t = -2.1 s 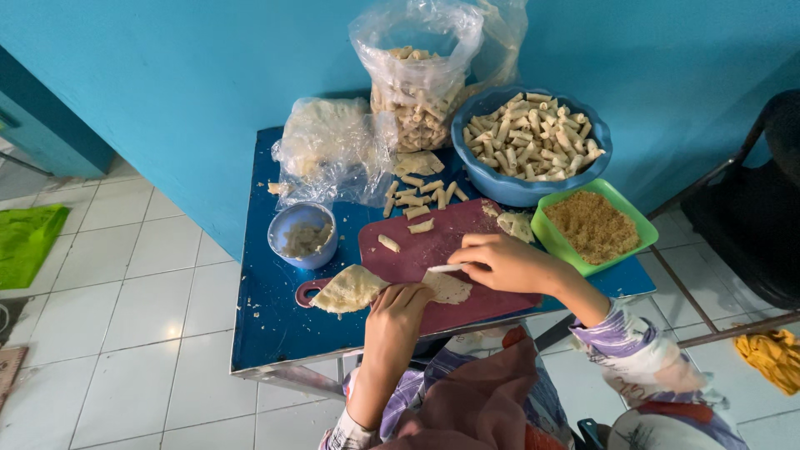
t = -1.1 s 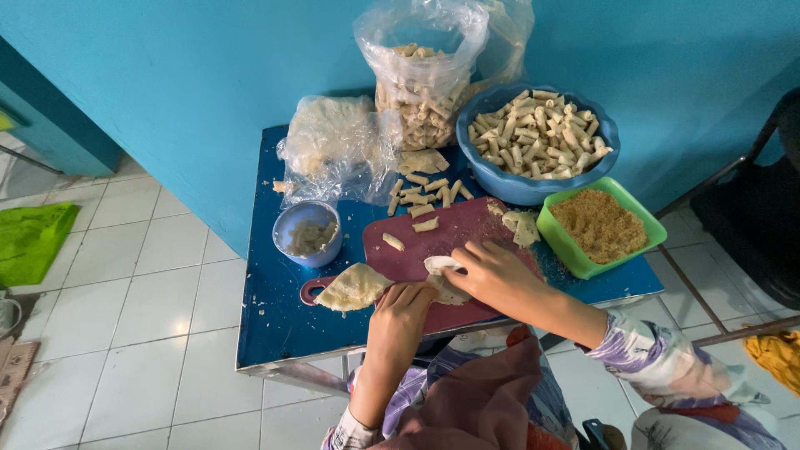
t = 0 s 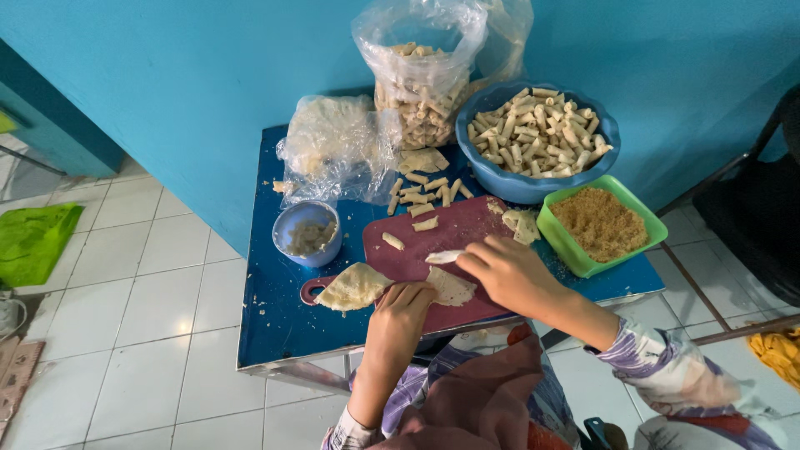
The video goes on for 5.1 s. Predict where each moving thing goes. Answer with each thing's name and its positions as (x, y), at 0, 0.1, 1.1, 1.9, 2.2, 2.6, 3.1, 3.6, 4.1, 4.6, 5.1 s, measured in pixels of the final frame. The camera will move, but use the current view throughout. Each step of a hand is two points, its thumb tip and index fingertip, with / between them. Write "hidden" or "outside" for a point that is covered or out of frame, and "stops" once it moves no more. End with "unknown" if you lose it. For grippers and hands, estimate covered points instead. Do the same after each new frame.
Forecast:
white plastic spoon: (452, 256) (445, 263) (473, 242) stops
left hand: (425, 307)/(434, 294) (425, 308)/(434, 295) (425, 298)/(412, 291) (427, 293)/(423, 288) (427, 294)/(411, 286) (428, 302)/(414, 296) (435, 298)/(418, 287) (438, 298)/(436, 295) (438, 296)/(434, 291) (438, 312)/(438, 299) (435, 292)/(433, 287)
right hand: (480, 270)/(464, 260) (475, 276)/(456, 265) (590, 234)/(591, 216) (568, 222)/(569, 222) (453, 278)/(454, 273) (451, 302)/(440, 289) (452, 295)/(451, 286) (466, 291)/(471, 283) (453, 294)/(448, 283) (452, 307)/(446, 292) (448, 294)/(445, 286)

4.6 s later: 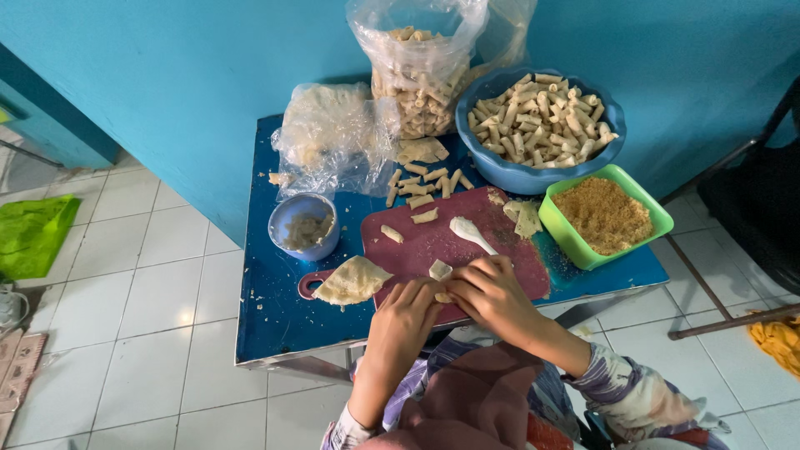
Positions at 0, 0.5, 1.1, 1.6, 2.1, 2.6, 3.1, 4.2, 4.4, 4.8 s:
white plastic spoon: (476, 236) (476, 236) (476, 236) (476, 236) (476, 236) (476, 236) hidden (460, 254) (456, 262) (453, 263)
triangular pastry wrapper: (441, 283) (441, 275) (440, 273) (441, 274) (441, 267) (431, 256) hidden (422, 202) stops
triangular pastry wrapper: hidden hidden hidden hidden hidden hidden (363, 275) (452, 286) stops
left hand: (438, 305)/(438, 292) (436, 285)/(433, 280) (438, 288)/(432, 279) (435, 278)/(434, 272) (428, 285)/(433, 266) (372, 283)/(369, 248) (353, 278)/(344, 269) (436, 292)/(435, 280) stops
right hand: (452, 299)/(446, 284) (449, 287)/(446, 278) (451, 290)/(446, 276) (452, 281)/(448, 269) (456, 279)/(444, 261) (440, 260)/(435, 239) (416, 241)/(426, 232) (485, 269)/(457, 258) (473, 278)/(454, 264) (472, 281)/(455, 266)

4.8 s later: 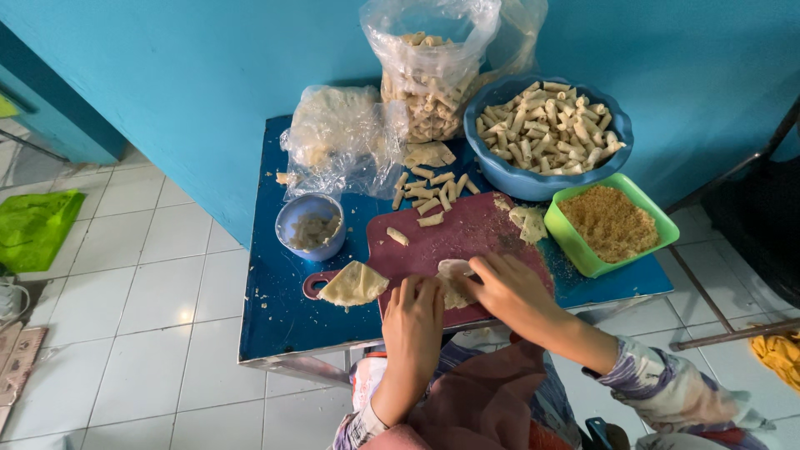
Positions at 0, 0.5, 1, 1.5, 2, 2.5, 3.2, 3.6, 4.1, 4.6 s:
white plastic spoon: (459, 267) (488, 231) (488, 249) stops
left hand: (438, 290)/(434, 285) (435, 283)/(427, 282) (426, 293)/(421, 283) (427, 293)/(418, 287) (420, 291)/(416, 281) (429, 304)/(416, 283) (439, 291)/(433, 282) (439, 299)/(449, 289) (434, 306)/(447, 286) (440, 306)/(438, 283)
right hand: (476, 286)/(458, 270) (506, 252)/(498, 241) (583, 229)/(585, 219) (591, 229)/(593, 227) (534, 233)/(538, 235) (448, 304)/(437, 289) (472, 290)/(478, 279) (470, 291)/(474, 281) (467, 290)/(468, 276) (459, 290)/(457, 280)

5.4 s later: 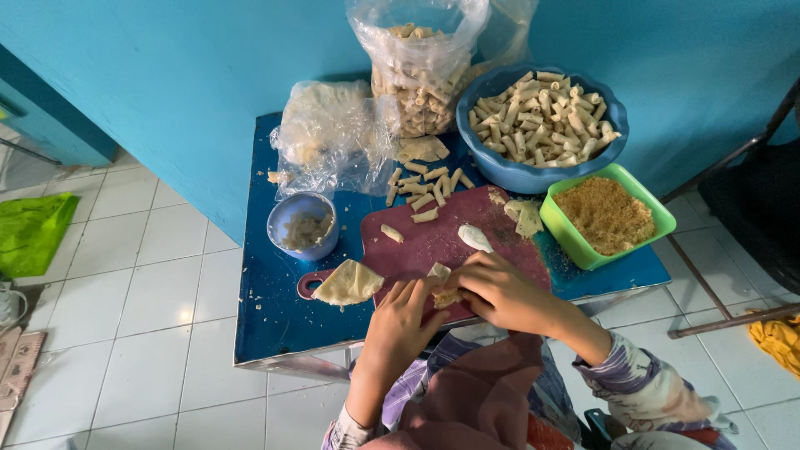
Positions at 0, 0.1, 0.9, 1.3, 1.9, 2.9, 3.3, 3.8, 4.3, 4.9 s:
triangular pastry wrapper: (442, 285) (443, 285) (443, 284) (442, 286) (441, 279) (440, 277) (439, 278) (439, 276) (439, 280) (432, 272)
left hand: (445, 313)/(436, 284) (445, 309)/(435, 283) (442, 308)/(434, 280) (440, 305)/(436, 291) (435, 286)/(433, 281) (436, 289)/(435, 283) (433, 281)/(432, 272) (436, 288)/(434, 281) (430, 288)/(430, 278) (350, 281)/(349, 259)
right hand: (467, 302)/(448, 287) (467, 301)/(453, 288) (466, 302)/(458, 281) (462, 302)/(450, 287) (451, 287)/(449, 279) (450, 293)/(445, 277) (451, 288)/(448, 276) (449, 296)/(443, 277) (449, 286)/(448, 274) (449, 284)/(435, 259)

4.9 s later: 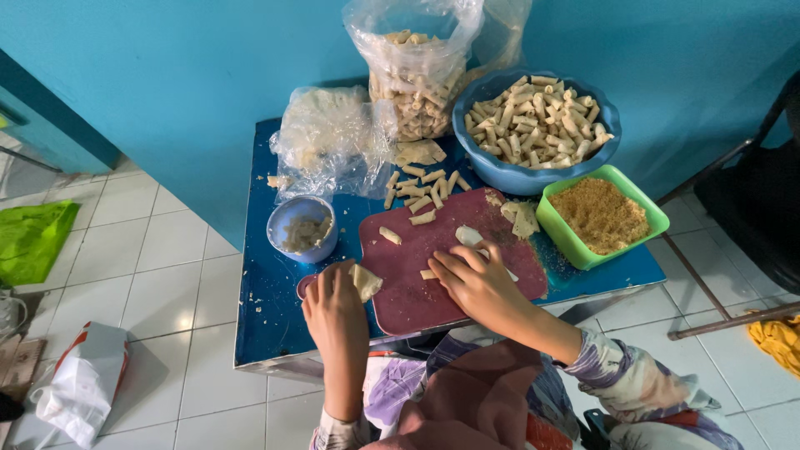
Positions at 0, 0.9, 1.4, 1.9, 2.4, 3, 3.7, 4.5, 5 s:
triangular pastry wrapper: (430, 274) (420, 221) (414, 192) stops
triangular pastry wrapper: hidden hidden hidden hidden hidden hidden (360, 278) (359, 279) (313, 280)
left hand: (349, 284)/(348, 262) (378, 281)/(365, 273) (360, 279)/(359, 278) (364, 285)/(364, 279) (368, 284)/(365, 278) (369, 292)/(363, 282) (364, 285)/(363, 281) (356, 285)/(352, 278) (282, 280)/(286, 278)
right hand: (447, 286)/(433, 261) (425, 250)/(411, 225) (395, 290)/(382, 276) (396, 287)/(384, 276) (402, 287)/(383, 278) (402, 290)/(381, 278) (398, 287)/(383, 278) (393, 294)/(373, 282) (389, 292)/(371, 281)

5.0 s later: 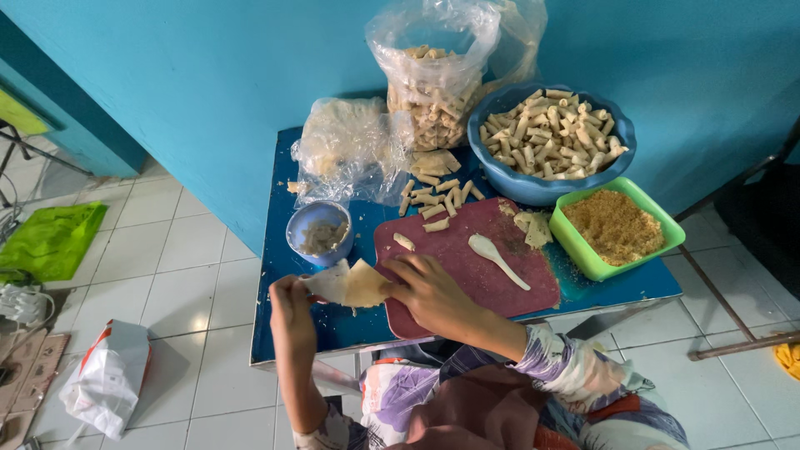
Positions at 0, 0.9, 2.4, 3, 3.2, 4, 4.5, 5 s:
white plastic spoon: (496, 257) (487, 255) (486, 231) (486, 248) stops
triangular pastry wrapper: (328, 284) (454, 288) (447, 289) (451, 288) (454, 288) (453, 287) (452, 284) (445, 284)
torn pastry scrap: (534, 228) (534, 228) (534, 228) (534, 228) (534, 228) (534, 228) (524, 225) (471, 279)
left hand: (298, 283)/(301, 281) (431, 293)/(435, 264) (428, 295)/(414, 285) (432, 293)/(421, 289) (431, 294)/(428, 293) (434, 296)/(428, 295) (431, 294)/(422, 283) (465, 310)/(437, 264)
right hand: (402, 297)/(384, 286) (492, 269)/(493, 242) (499, 249)/(496, 244) (610, 246)/(623, 235) (614, 245)/(622, 244) (559, 226)/(547, 218) (532, 228)/(528, 222) (485, 266)/(485, 263)

